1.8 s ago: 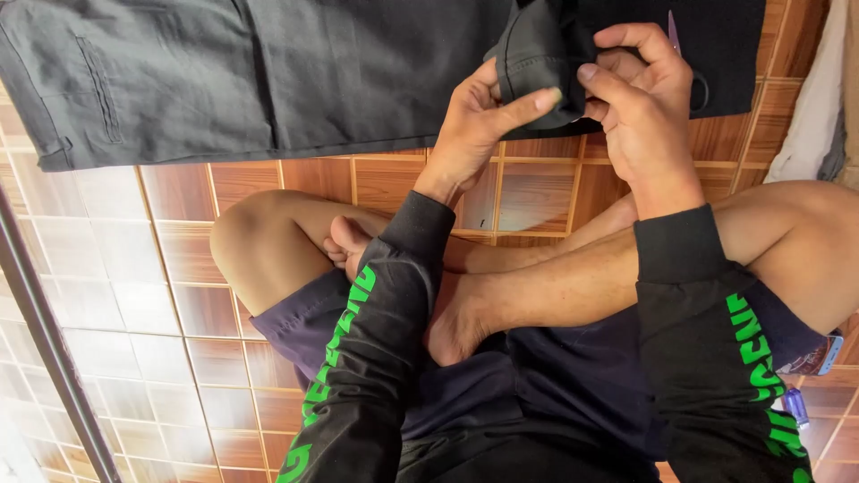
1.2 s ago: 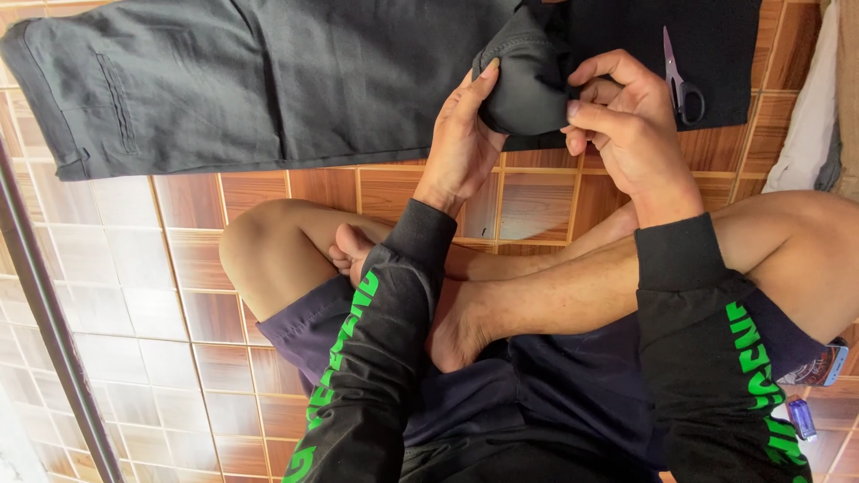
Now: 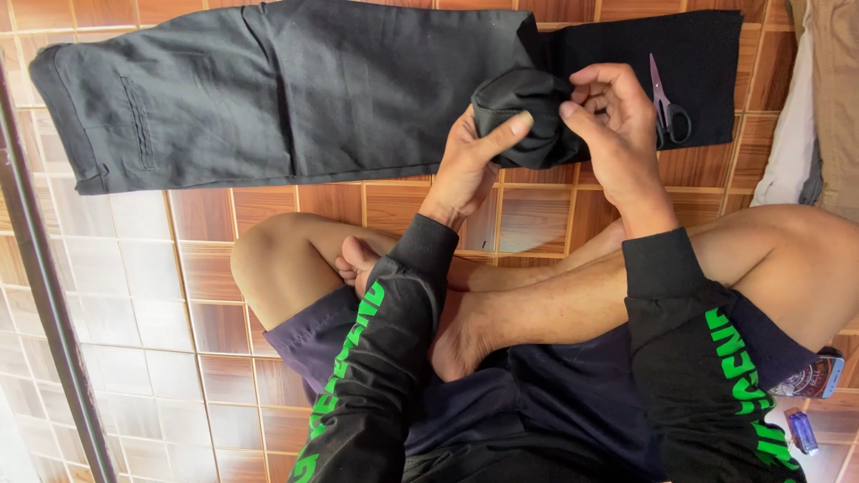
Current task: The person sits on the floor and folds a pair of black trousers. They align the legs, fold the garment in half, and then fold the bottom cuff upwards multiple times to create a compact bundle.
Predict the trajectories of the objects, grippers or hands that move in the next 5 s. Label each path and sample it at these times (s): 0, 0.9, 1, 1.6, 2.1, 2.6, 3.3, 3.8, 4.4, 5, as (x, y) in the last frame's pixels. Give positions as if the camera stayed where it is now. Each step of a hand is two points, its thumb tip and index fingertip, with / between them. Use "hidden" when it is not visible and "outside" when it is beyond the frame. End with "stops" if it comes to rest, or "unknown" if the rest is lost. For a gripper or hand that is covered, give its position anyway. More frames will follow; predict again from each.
left hand: (523, 123)/(521, 93) (547, 140)/(523, 92) (550, 154)/(534, 100) (542, 156)/(531, 96) (562, 171)/(557, 123) (548, 152)/(550, 123) (553, 172)/(557, 144) (554, 160)/(556, 118) (522, 106)/(556, 121) (544, 146)/(550, 112)
right hand: (564, 106)/(572, 84) (558, 108)/(560, 109) (582, 94)/(582, 98) (610, 86)/(622, 76) (608, 72)/(610, 83) (597, 87)/(600, 99) (592, 116)/(597, 95) (570, 114)/(586, 91) (574, 121)/(603, 84) (591, 91)/(616, 82)

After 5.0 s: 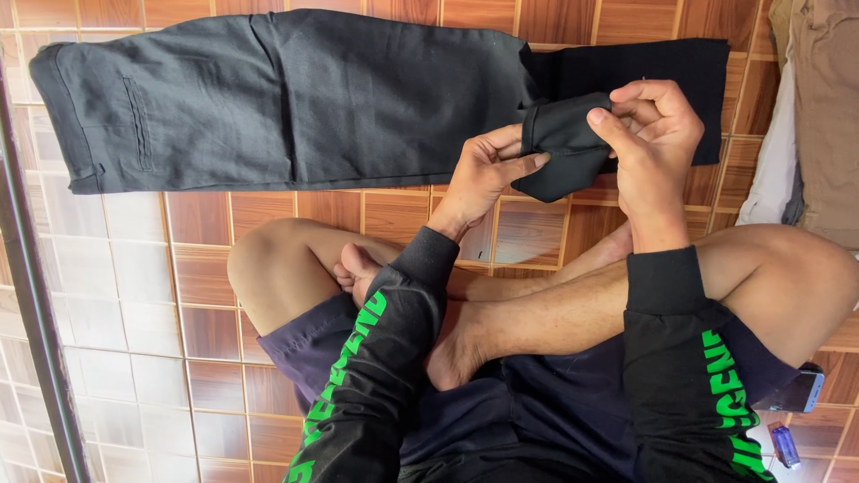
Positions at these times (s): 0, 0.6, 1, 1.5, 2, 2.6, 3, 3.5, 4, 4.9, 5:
black trousers: (376, 103) (381, 104) (380, 104) (405, 114) (415, 142) (396, 152) (388, 145) (395, 148) (383, 144) stops
left hand: (547, 161)/(554, 129) (549, 163)/(522, 122) (488, 135)/(493, 109) (505, 168)/(491, 131) (500, 200)/(446, 141) (536, 223)/(528, 199) (470, 175)/(491, 182) (498, 222)/(512, 204) (496, 229)/(507, 215) (539, 226)/(526, 197) (531, 218)/(525, 188)
right hand: (593, 111)/(617, 103) (590, 140)/(581, 103) (605, 99)/(613, 86) (548, 161)/(565, 108) (579, 180)/(604, 140) (538, 231)/(574, 181) (537, 238)/(542, 192) (592, 160)/(578, 191) (563, 171)/(553, 198) (568, 167)/(562, 184) (569, 168)/(561, 184)

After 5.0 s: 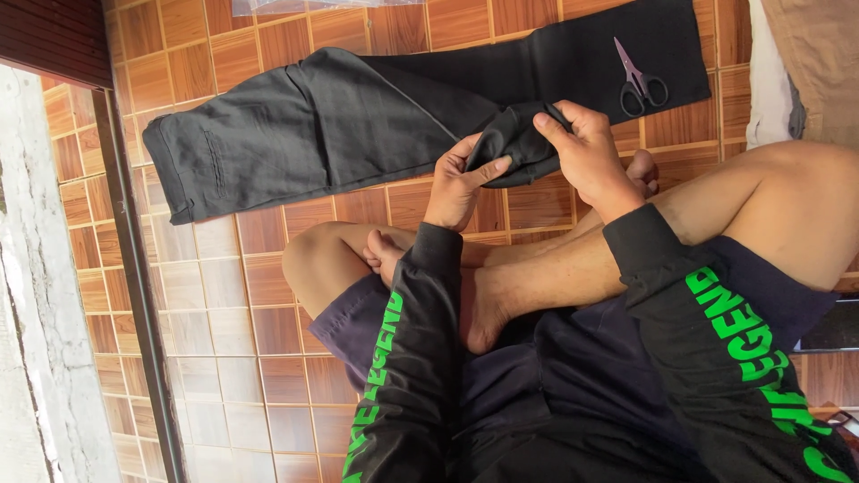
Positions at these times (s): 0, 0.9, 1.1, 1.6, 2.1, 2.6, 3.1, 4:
left hand: (510, 156)/(502, 135) (487, 144)/(491, 153) (487, 143)/(490, 155) (488, 142)/(488, 155) (463, 145)/(464, 156) (463, 163)/(474, 182) (489, 186)/(483, 118) (490, 150)/(497, 133)
right hand: (541, 114)/(538, 131) (514, 148)/(527, 140) (525, 135)/(523, 135) (528, 125)/(522, 126) (548, 128)/(548, 152) (527, 136)/(528, 122) (535, 126)/(551, 120) (566, 95)/(548, 101)

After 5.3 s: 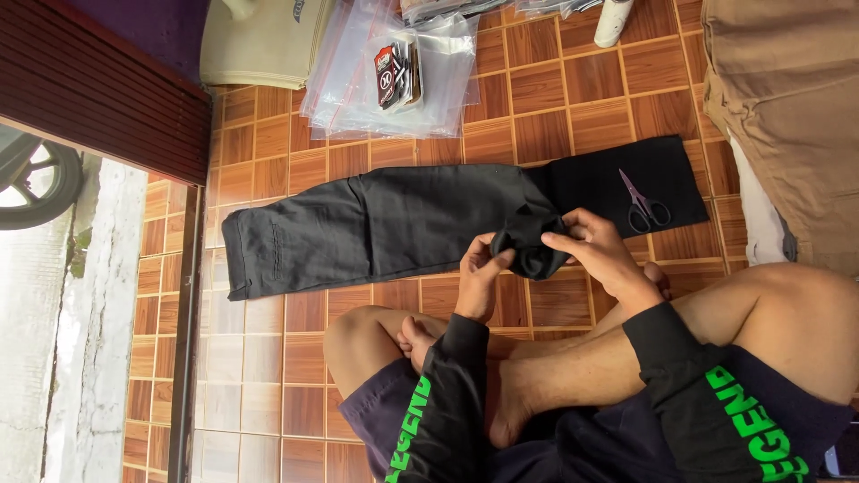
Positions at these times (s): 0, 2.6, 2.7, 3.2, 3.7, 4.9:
black trousers: (423, 221) (391, 221) (391, 226) (411, 219) (434, 208) (396, 220)
left hand: (516, 250)/(507, 241) (485, 232)/(489, 233) (487, 235)/(489, 230) (517, 241)/(491, 197) (518, 237)/(482, 207) (554, 273)/(564, 258)

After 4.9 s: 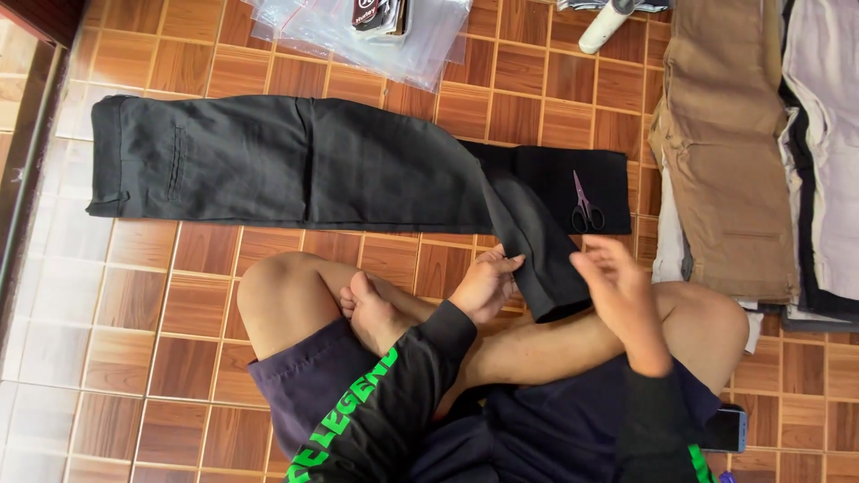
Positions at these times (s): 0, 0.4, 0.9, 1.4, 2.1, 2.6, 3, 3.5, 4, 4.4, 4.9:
left hand: (523, 256)/(532, 244) (521, 256)/(515, 251) (495, 229)/(496, 242) (498, 226)/(498, 237) (486, 228)/(486, 228) (481, 181)/(478, 182) (466, 200)/(458, 207) (448, 197)/(449, 210) (405, 191)/(417, 189) (431, 190)/(440, 190) (431, 185)/(428, 197)
right hand: (571, 260)/(579, 248) (573, 233)/(572, 233) (566, 236)/(566, 235) (534, 223)/(542, 220) (526, 217)/(535, 209) (522, 208)/(527, 198) (508, 208)/(505, 180) (475, 182)/(480, 183) (478, 191)/(481, 189) (455, 186)/(463, 179) (445, 155)/(449, 158)

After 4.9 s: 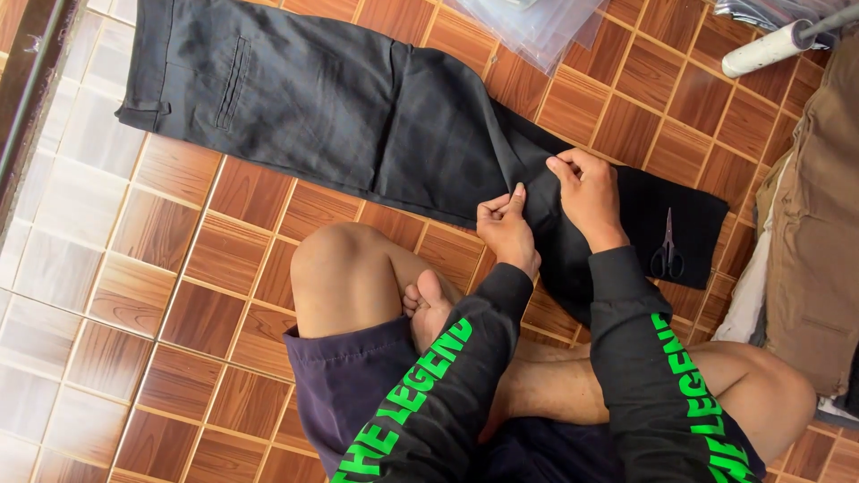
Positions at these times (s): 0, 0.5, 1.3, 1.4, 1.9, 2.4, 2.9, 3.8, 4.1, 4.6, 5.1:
black trousers: (432, 138) (430, 136) (446, 144) (445, 145) (483, 165) (497, 169) (503, 170) (494, 165) (499, 166) (520, 175) (525, 166)
left hand: (519, 186)/(509, 198) (476, 169)/(488, 171) (543, 199)/(526, 187) (560, 206)/(534, 176) (604, 201)/(587, 198) (653, 297)/(639, 288) (695, 286)/(682, 281) (540, 215)/(522, 222) (528, 206)/(526, 225) (512, 142)/(499, 106) (518, 124)/(501, 125)
right hand: (550, 160)/(552, 163) (528, 181)/(533, 173) (623, 305)/(646, 284) (628, 337)/(639, 313) (708, 266)/(706, 266) (706, 295)/(723, 272) (691, 282)/(685, 281) (758, 268)/(756, 275) (773, 287)/(775, 261) (741, 267)/(740, 251) (725, 250)/(733, 240)

